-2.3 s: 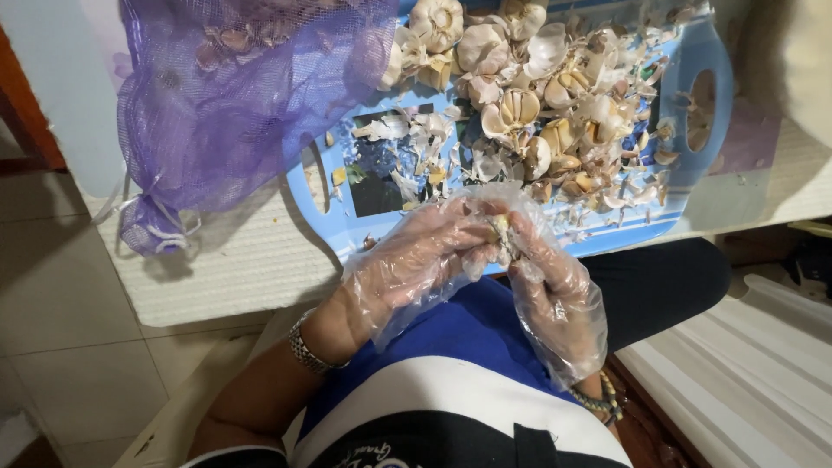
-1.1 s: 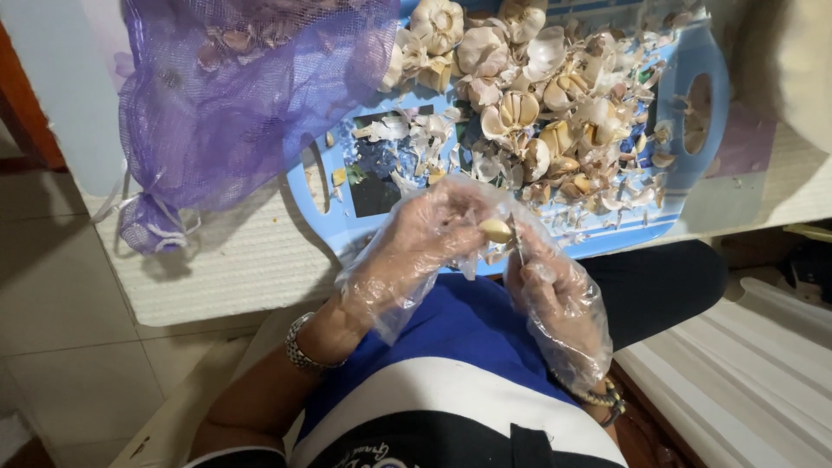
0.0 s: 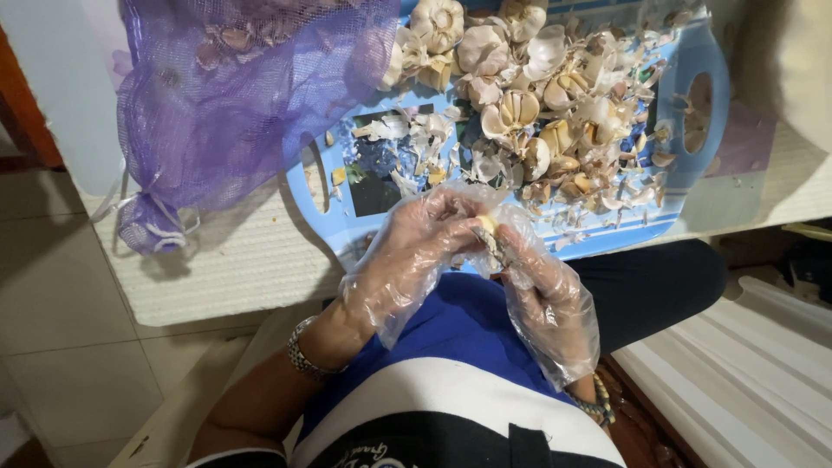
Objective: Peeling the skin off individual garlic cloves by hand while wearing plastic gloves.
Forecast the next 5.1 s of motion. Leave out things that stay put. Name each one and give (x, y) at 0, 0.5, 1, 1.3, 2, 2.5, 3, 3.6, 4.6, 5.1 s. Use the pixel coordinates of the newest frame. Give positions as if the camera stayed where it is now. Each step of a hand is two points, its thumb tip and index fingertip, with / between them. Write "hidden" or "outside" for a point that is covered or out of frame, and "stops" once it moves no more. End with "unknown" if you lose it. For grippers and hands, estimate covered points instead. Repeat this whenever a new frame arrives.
pale yellow garlic clove: (486, 225) (491, 234) (490, 226) (488, 222) (490, 237) (496, 231) (501, 237) (493, 239) (487, 224) (485, 252)
small paring knife: (497, 254) (522, 230) (502, 256) (499, 251) (524, 231) (528, 251) (509, 257) (509, 254) (494, 252) (516, 240)
left hand: (485, 220)/(489, 206) (486, 228)/(490, 211) (499, 232)/(495, 205) (501, 231)/(492, 207) (489, 236)/(489, 203) (491, 243)/(486, 208) (498, 249)/(496, 208) (487, 239)/(484, 205) (487, 224)/(484, 207) (483, 243)/(485, 203)
right hand: (505, 262)/(492, 232) (512, 259)/(505, 230) (511, 272)/(503, 232) (499, 278)/(491, 254) (520, 266)/(513, 227) (540, 269)/(522, 227) (520, 272)/(516, 234) (519, 268)/(512, 250) (499, 293)/(498, 233) (523, 256)/(513, 236)

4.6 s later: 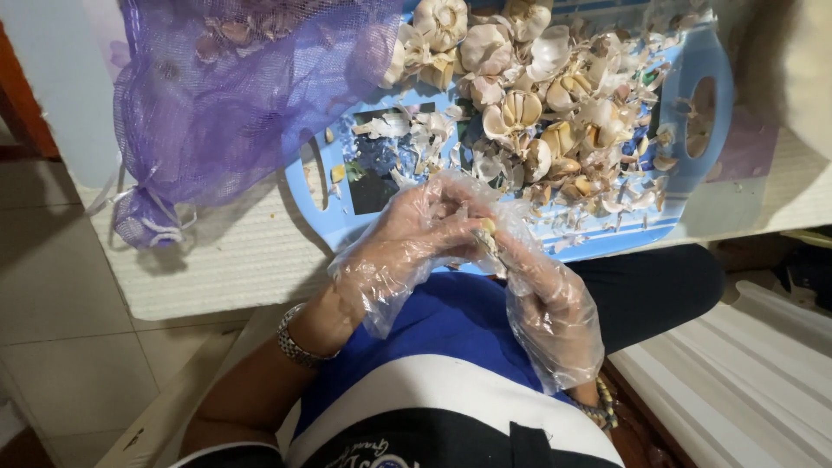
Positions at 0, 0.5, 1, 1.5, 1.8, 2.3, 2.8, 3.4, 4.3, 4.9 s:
pale yellow garlic clove: (487, 227) (485, 255) (486, 254) (484, 242) (481, 264) (481, 265) (481, 258) (485, 237) (483, 216) (484, 217)
small paring knife: (494, 255) (516, 244) (503, 283) (495, 265) (502, 262) (520, 262) (519, 262) (508, 248) (504, 250) (499, 227)
left hand: (487, 228)/(485, 210) (483, 247)/(486, 206) (484, 246)/(493, 232) (482, 237)/(484, 221) (477, 257)/(484, 222) (484, 270)/(483, 236) (487, 273)/(486, 249) (488, 245)/(477, 192) (485, 230)/(466, 183) (490, 222)/(467, 178)
right hand: (497, 296)/(499, 236) (523, 260)/(513, 239) (515, 301)/(511, 258) (511, 288)/(496, 250) (515, 281)/(499, 244) (537, 290)/(520, 244) (534, 295)/(519, 253) (517, 280)/(497, 264) (504, 282)/(501, 239) (516, 272)/(509, 248)

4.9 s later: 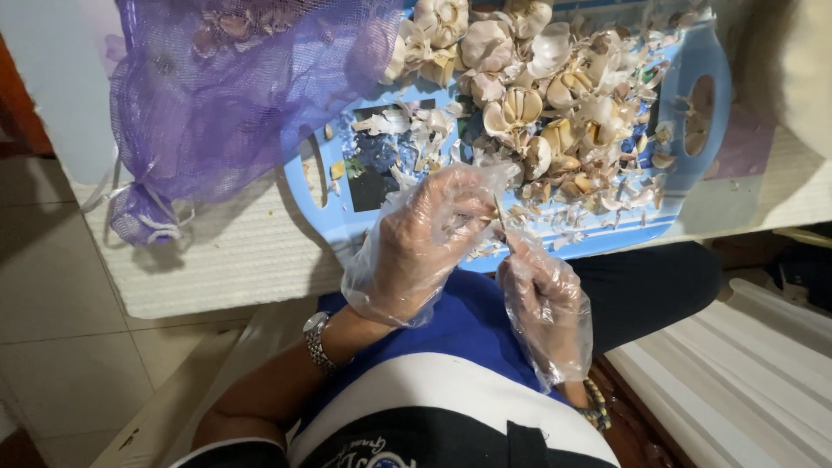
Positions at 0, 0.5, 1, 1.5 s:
small paring knife: (502, 224) (491, 243) (485, 230) (518, 207)
left hand: (494, 218)/(473, 174) (488, 214)/(464, 165) (481, 213)/(466, 160) (491, 219)/(478, 158)
right hand: (519, 269)/(512, 245) (496, 271)/(486, 234) (508, 264)/(495, 237) (530, 230)/(508, 205)

